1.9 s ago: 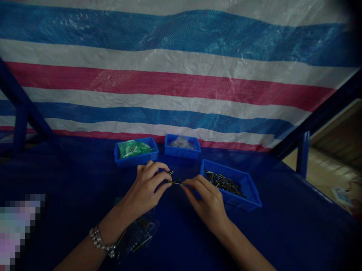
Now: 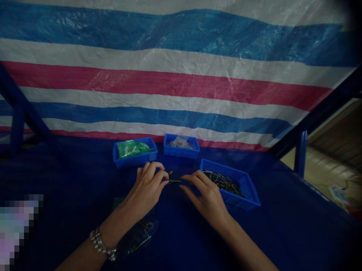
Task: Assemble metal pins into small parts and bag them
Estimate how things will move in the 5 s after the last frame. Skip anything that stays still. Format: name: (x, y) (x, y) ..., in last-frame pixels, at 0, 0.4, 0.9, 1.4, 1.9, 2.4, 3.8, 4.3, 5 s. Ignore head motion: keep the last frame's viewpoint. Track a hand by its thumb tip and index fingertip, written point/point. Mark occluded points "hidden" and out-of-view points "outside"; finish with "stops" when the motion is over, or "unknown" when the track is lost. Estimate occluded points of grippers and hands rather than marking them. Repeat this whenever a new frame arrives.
left hand: (166, 181)/(169, 180) (170, 184)/(172, 182) (169, 183)/(172, 181) (169, 182)/(172, 181) (169, 182)/(171, 181) (169, 181)/(171, 180) (167, 181)/(170, 177) (151, 175)/(155, 172) (144, 194)/(142, 195)
right hand: (183, 187)/(180, 179) (184, 187)/(180, 185) (184, 187)/(181, 185) (184, 187)/(181, 185) (185, 186)/(181, 184) (186, 185)/(182, 182) (191, 181)/(187, 180) (225, 162)/(227, 159) (207, 170)/(203, 167)

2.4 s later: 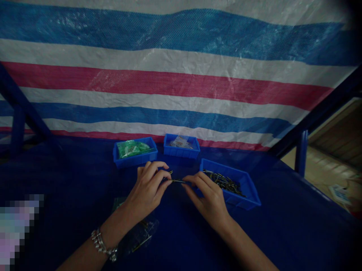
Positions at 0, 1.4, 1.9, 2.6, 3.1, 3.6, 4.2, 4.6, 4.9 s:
small clear plastic bag: (146, 204) (146, 204) (146, 204) (146, 205) (167, 195) (172, 192) (173, 196) (176, 188) (177, 182)
left hand: (169, 181)/(171, 180) (167, 181)/(170, 177) (151, 175)/(155, 172) (144, 194)/(142, 195) (162, 183)/(160, 187) (169, 183)/(166, 188) (173, 188)/(172, 188) (172, 185)/(169, 192) (175, 191)/(172, 193)
right hand: (186, 185)/(182, 182) (191, 181)/(187, 180) (226, 162)/(227, 159) (207, 170)/(204, 167) (186, 183)/(184, 173) (175, 201)/(173, 203) (179, 204)/(178, 209) (174, 194)/(174, 198) (175, 191)/(178, 198)

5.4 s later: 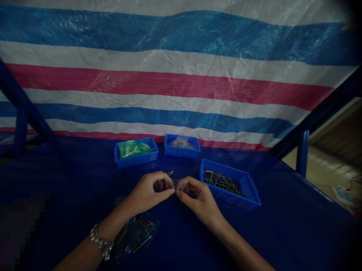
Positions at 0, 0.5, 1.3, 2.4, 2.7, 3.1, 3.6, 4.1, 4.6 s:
small clear plastic bag: (176, 187) (178, 200) (176, 199) (181, 180) (179, 181) (179, 181) (182, 163) (179, 144) hidden
left hand: (174, 191)/(173, 191) (175, 192)/(173, 198) (169, 188)/(165, 192) (116, 183)/(110, 175) (73, 199)/(53, 189) (117, 168)/(106, 152) (139, 169)/(139, 159) (134, 167)/(137, 160) (141, 173)/(147, 168)
right hand: (177, 192)/(178, 192) (182, 190)/(177, 192) (185, 190)/(178, 193) (185, 181)/(184, 190) (183, 182)/(183, 188) (182, 184)/(182, 185) (185, 168)/(185, 167) (176, 164)/(176, 156) (170, 190)/(167, 186)

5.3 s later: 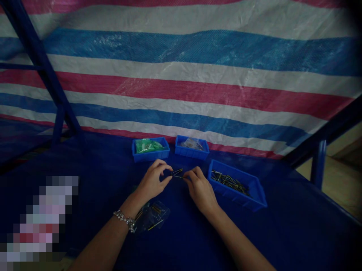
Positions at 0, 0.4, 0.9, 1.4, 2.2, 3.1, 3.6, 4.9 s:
left hand: (169, 176)/(173, 171) (173, 178)/(174, 177) stops

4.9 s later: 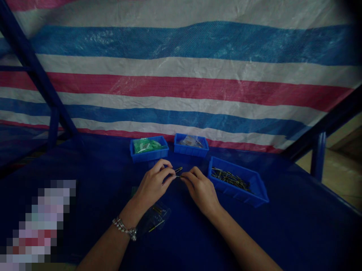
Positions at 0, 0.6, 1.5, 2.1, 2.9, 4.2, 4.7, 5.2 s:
thin metal pin: (178, 176) (177, 176) (204, 158) hidden hidden hidden hidden hidden
thin metal pin: hidden hidden (171, 173) (171, 173) (171, 171) (179, 178) stops
left hand: (174, 177)/(176, 176) (172, 177)/(174, 176) (167, 170)/(169, 164) (162, 167)/(166, 164) (162, 171)/(167, 166) (174, 178)/(175, 177) stops
right hand: (183, 178)/(181, 177) (183, 178)/(180, 177) (213, 160)/(210, 158) (212, 162)/(211, 157) (178, 175)/(179, 176) (187, 180)/(184, 179) stops

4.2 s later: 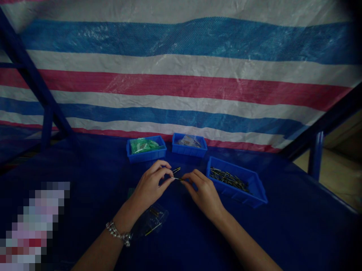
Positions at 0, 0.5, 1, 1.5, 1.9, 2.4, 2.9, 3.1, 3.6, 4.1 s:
small clear bag with brass pins: (158, 214) (158, 214) (158, 214) (158, 214) (158, 214) (158, 214) (158, 214) (155, 212) (156, 211) (168, 201)
left hand: (172, 179)/(172, 178) (172, 178)/(173, 177) (172, 178)/(173, 177) (172, 178)/(173, 178) (172, 178)/(173, 177) (151, 160)/(153, 157) (154, 163)/(157, 160) (156, 164)/(158, 161) (156, 165)/(159, 162) (157, 170)/(161, 168)
right hand: (185, 181)/(182, 180) (185, 181)/(182, 179) (186, 179)/(182, 179) (186, 180)/(181, 180) (186, 180)/(182, 180) (232, 160)/(231, 159) (165, 208)/(168, 206) (161, 218)/(164, 213) (158, 213)/(162, 204) (173, 200)/(176, 198)

